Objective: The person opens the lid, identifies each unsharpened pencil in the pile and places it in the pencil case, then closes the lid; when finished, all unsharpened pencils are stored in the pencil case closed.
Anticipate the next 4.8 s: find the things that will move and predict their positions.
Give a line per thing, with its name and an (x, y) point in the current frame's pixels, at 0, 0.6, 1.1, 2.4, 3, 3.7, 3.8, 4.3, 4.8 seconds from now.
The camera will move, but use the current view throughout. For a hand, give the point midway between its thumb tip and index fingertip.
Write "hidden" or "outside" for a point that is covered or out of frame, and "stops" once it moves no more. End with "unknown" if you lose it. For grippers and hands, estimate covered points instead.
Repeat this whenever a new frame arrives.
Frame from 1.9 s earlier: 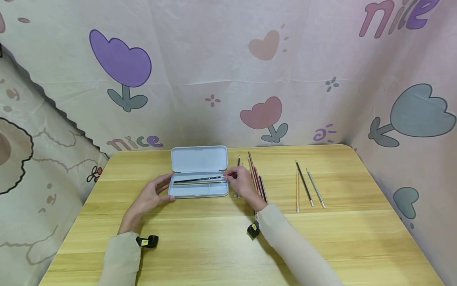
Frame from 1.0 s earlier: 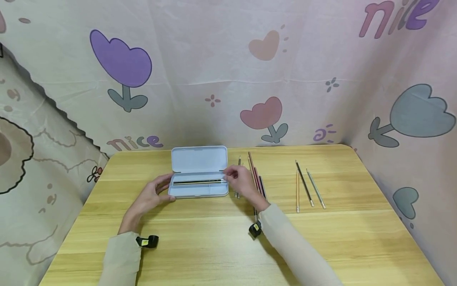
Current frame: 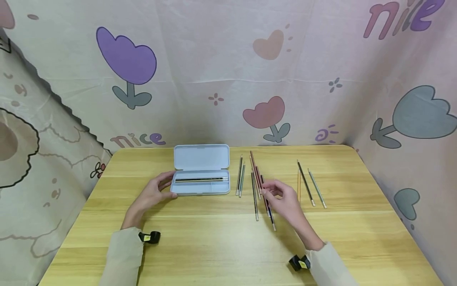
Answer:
dark blue pencil: (268, 203) (268, 203) (267, 201) (276, 184) (278, 174) (250, 171) (246, 171) (227, 173) (213, 173)
right hand: (258, 191) (270, 211) (269, 225) (292, 202) (300, 182) (273, 178) (270, 177) (251, 174) (232, 171)

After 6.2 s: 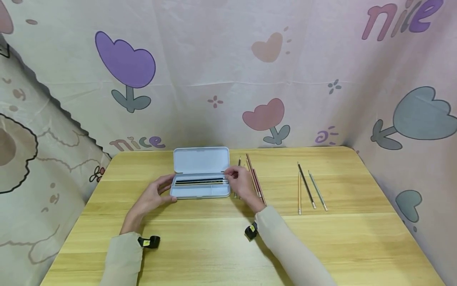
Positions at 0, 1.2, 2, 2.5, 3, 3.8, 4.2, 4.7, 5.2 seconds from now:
red pencil: (261, 192) (261, 192) (261, 193) (259, 194) (261, 192) (263, 178) (261, 178) (250, 180) (232, 176)
right hand: (221, 177) (258, 190) (265, 217) (268, 220) (277, 215) (283, 187) (283, 186) (273, 185) (255, 179)

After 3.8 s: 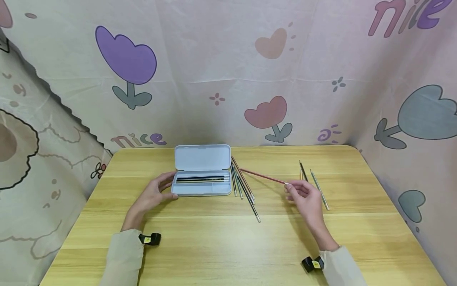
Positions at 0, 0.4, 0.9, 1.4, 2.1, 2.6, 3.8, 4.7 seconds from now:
red pencil: (265, 176) (263, 177) (251, 178) (234, 174) (213, 171) (204, 173) stops
right hand: (285, 186) (284, 185) (275, 183) (256, 177) (231, 169) (223, 172) (232, 170) (249, 194)

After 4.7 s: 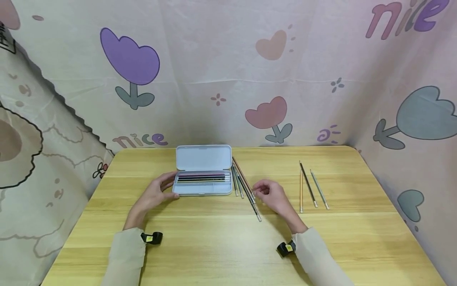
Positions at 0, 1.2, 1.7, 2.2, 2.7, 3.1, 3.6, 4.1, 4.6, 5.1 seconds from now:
pink patterned pencil: (244, 177) (248, 177) (251, 169) (257, 160) (239, 172) (223, 175) (207, 174) (204, 178) stops
right hand: (250, 193) (260, 193) (265, 185) (274, 176) (259, 180) (243, 180) (225, 175) (220, 177) (219, 178) (223, 161)

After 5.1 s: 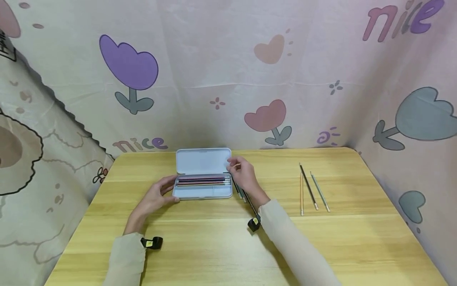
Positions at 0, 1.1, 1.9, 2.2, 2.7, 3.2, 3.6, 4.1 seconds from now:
light blue pencil case: (204, 174) (203, 176) (201, 185) stops
right hand: (223, 165) (223, 153) (222, 174) (222, 182) (221, 189) (223, 185) stops

